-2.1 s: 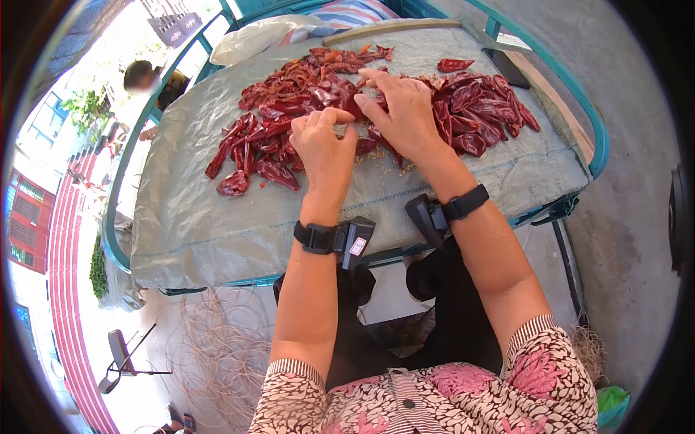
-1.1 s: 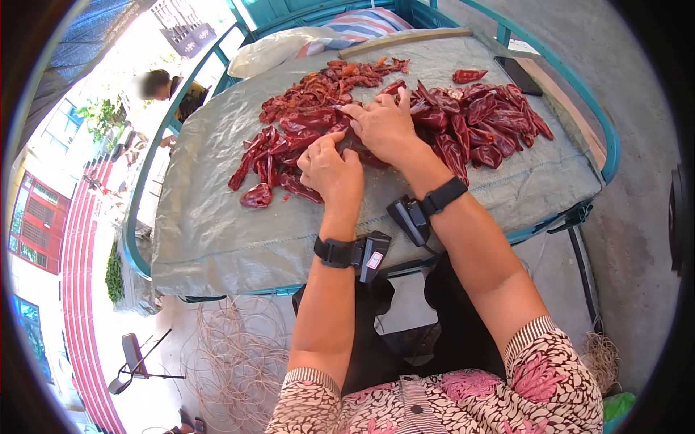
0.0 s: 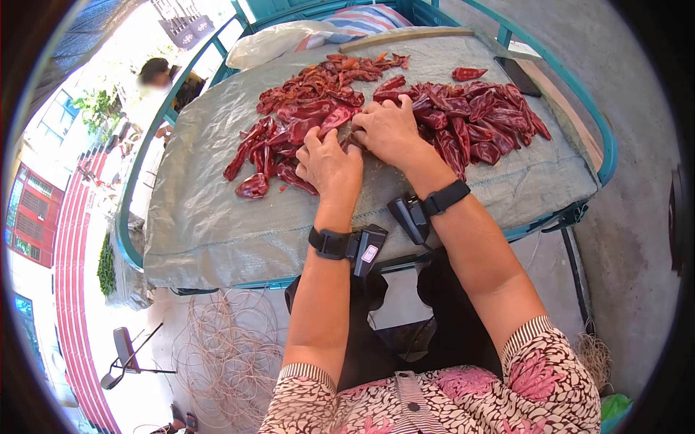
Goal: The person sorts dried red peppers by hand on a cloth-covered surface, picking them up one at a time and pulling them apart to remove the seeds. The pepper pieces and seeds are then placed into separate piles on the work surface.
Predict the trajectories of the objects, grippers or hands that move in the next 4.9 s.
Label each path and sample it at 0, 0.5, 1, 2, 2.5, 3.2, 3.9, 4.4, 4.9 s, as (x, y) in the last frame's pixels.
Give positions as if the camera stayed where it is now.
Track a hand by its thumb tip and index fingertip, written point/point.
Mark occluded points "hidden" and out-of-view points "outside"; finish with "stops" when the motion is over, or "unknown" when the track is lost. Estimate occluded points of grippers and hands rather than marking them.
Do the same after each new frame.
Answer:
tapered dried red pepper: (338, 116) (328, 109) (340, 116) (327, 122) (337, 123) (355, 99) hidden hidden (386, 83)
left hand: (350, 148)/(333, 133) (333, 134)/(324, 121) (326, 129)/(323, 119) (318, 133)/(313, 123) (317, 132)/(317, 123) (319, 135)/(315, 122) (312, 142)/(308, 126) (303, 139)/(302, 127) (286, 136)/(286, 127)
right hand: (358, 134)/(356, 128) (366, 115)/(359, 108) (350, 108)/(349, 102) (367, 127)/(362, 120) (368, 105)/(364, 100) (370, 102)/(368, 93) (350, 101)/(339, 81) (372, 88)/(365, 65) (327, 117)/(324, 106)

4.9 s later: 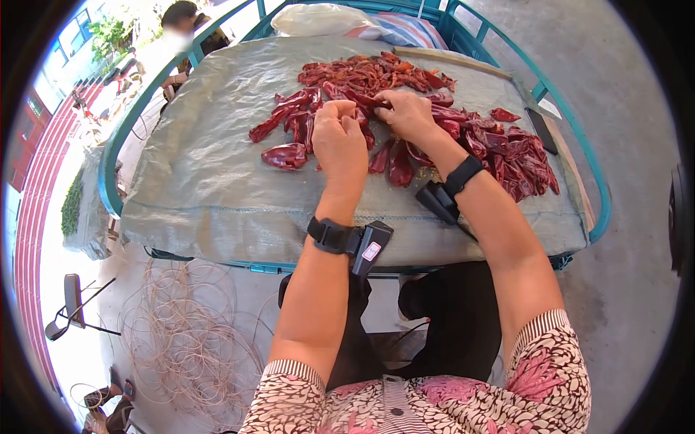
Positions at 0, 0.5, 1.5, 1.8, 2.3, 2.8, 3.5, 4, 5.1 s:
long dark red pepper: (367, 102) (382, 119) (409, 122) (419, 125) (432, 134) (427, 132) hidden hidden hidden
flat dried red pepper: hidden hidden hidden hidden (353, 119) (345, 111) (404, 141) (431, 127) (422, 127)
glossy dried red pepper: hidden hidden hidden hidden hidden hidden hidden (386, 128) (355, 130)
left hand: (346, 114)/(348, 106) (373, 100)/(343, 89) (378, 126)/(382, 114) (382, 129)/(380, 104) (351, 135)/(334, 109) (341, 126)/(335, 116) (393, 124)/(392, 118) (401, 137)/(392, 108) (361, 141)/(325, 111)
right hand: (378, 111)/(376, 99) (395, 123)/(392, 110) (427, 130)/(431, 109) (426, 133)/(425, 115) (437, 134)/(432, 121) (443, 135)/(444, 116) (419, 139)/(416, 126) (424, 130)/(431, 109) (441, 128)/(446, 105)

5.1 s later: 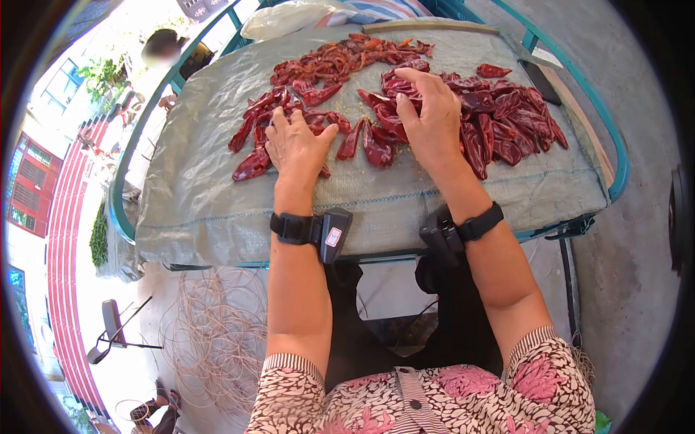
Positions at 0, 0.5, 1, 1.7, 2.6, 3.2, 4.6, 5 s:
glossy dried red pepper: (325, 119) (321, 105) (358, 116) (351, 104) (349, 118) stops
plump dried red pepper: (252, 166) (252, 166) (252, 166) (252, 166) (252, 166) (252, 166) hidden (297, 123)
left hand: (332, 129)/(292, 109) (331, 121)/(314, 100) (365, 130)/(363, 100) (350, 119)/(338, 92) (341, 125)/(337, 101) (346, 128)/(349, 103) (288, 140)/(264, 124) (296, 142)/(291, 122)
right hand: (402, 97)/(399, 73) (398, 102)/(393, 83) (378, 117)/(370, 97) (398, 92)/(398, 73) (398, 88)/(404, 73) (362, 125)/(361, 107) (395, 109)/(391, 89) (393, 111)/(387, 91)

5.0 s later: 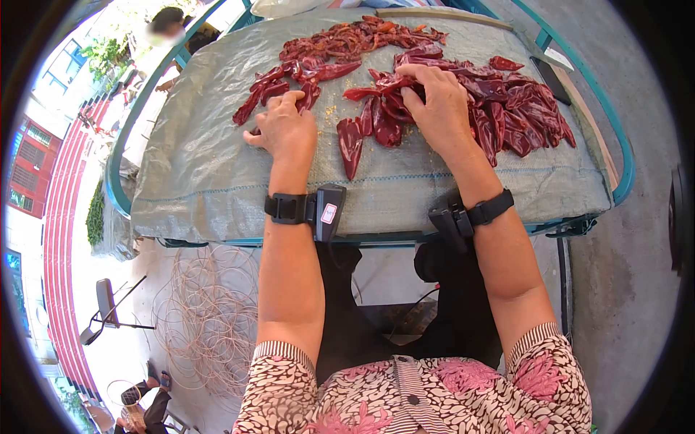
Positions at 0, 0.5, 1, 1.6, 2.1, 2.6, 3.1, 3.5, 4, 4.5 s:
plump dried red pepper: (306, 98) (340, 98) (340, 97) (358, 93) (370, 104) (373, 99) (397, 85) (397, 84) hidden hidden
left hand: (304, 117)/(299, 97) (325, 111)/(331, 97) (319, 112)/(328, 100) (329, 98)/(337, 94) (358, 102)/(365, 96) (376, 108)/(368, 85) (382, 127)/(377, 96) (368, 117)/(369, 93) stops
right hand: (407, 90)/(402, 70) (405, 92)/(399, 73) (406, 91)/(399, 73) (401, 88)/(403, 66) (383, 101)/(382, 72) (386, 98)/(381, 83) (415, 77)/(415, 61) (416, 77)/(423, 51) (407, 86)/(403, 65) (403, 88)/(401, 69)

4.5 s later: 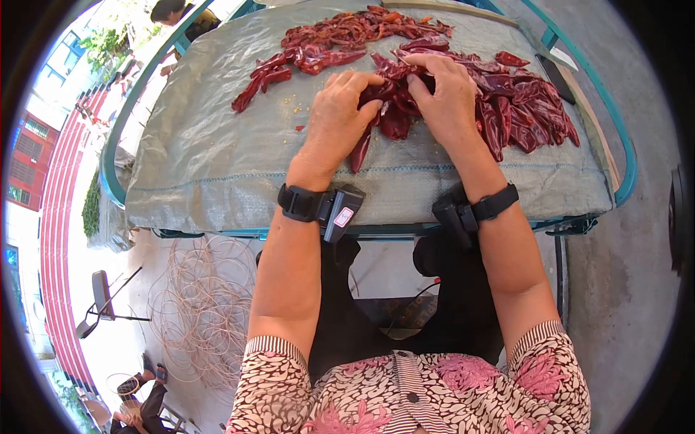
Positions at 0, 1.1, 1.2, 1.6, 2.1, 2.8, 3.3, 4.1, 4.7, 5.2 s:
broad pointed dark red pepper: (358, 150) (358, 150) (358, 150) (358, 150) (358, 150) (358, 150) (358, 150) (348, 134) (369, 96) (388, 78)
wrinkled dark red pepper: (377, 92) (378, 91) (377, 91) (377, 92) (381, 90) (393, 68) hidden hidden hidden hidden
left hand: (375, 103)/(379, 81) (376, 102)/(378, 80) (375, 102)/(378, 80) (378, 101)/(378, 81) (374, 101)/(378, 76) (353, 83)/(342, 55) (373, 87)/(368, 63) (369, 129)/(359, 105) (382, 108)/(375, 65) (290, 98)/(265, 74)
right hand: (410, 77)/(409, 58) (400, 84)/(398, 74) (400, 84)/(397, 74) (393, 84)/(396, 78) (386, 97)/(387, 77) (403, 76)/(407, 52) (388, 98)/(384, 82) (418, 73)/(419, 58) (384, 89)/(385, 74) (414, 72)/(415, 57)

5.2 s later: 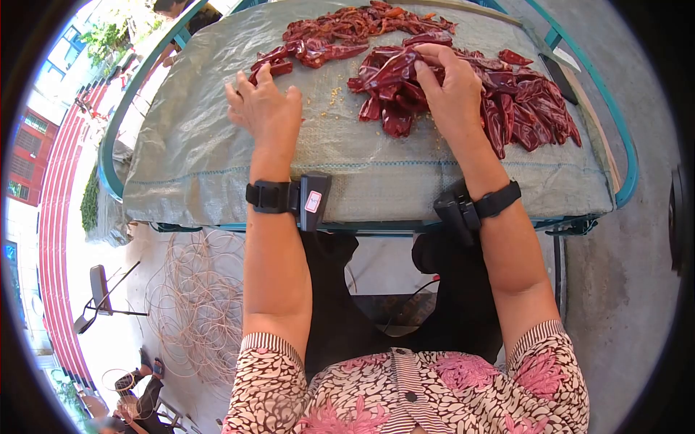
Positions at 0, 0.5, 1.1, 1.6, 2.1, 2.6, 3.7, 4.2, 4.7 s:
slender dried red pepper: hidden hidden (269, 86) (309, 73) (360, 90) (370, 73) hidden hidden hidden
small bright red pepper: (279, 68) (279, 68) (288, 81) (297, 83) (298, 84) (326, 78) (332, 60) (370, 86) (376, 79)
left hand: (291, 91)/(266, 67) (288, 97)/(263, 81) (284, 94)/(258, 82) (323, 77)/(312, 71) (379, 97)/(375, 83) (351, 72)/(346, 66) (322, 79)/(315, 68) (349, 93)/(351, 83) (312, 79)/(301, 64)
right hand: (417, 67)/(418, 51) (410, 75)/(408, 59) (410, 77)/(405, 63) (407, 72)/(407, 57) (384, 89)/(380, 68) (392, 83)/(384, 65) (398, 75)/(395, 52) (386, 94)/(379, 73) (394, 74)/(394, 58)

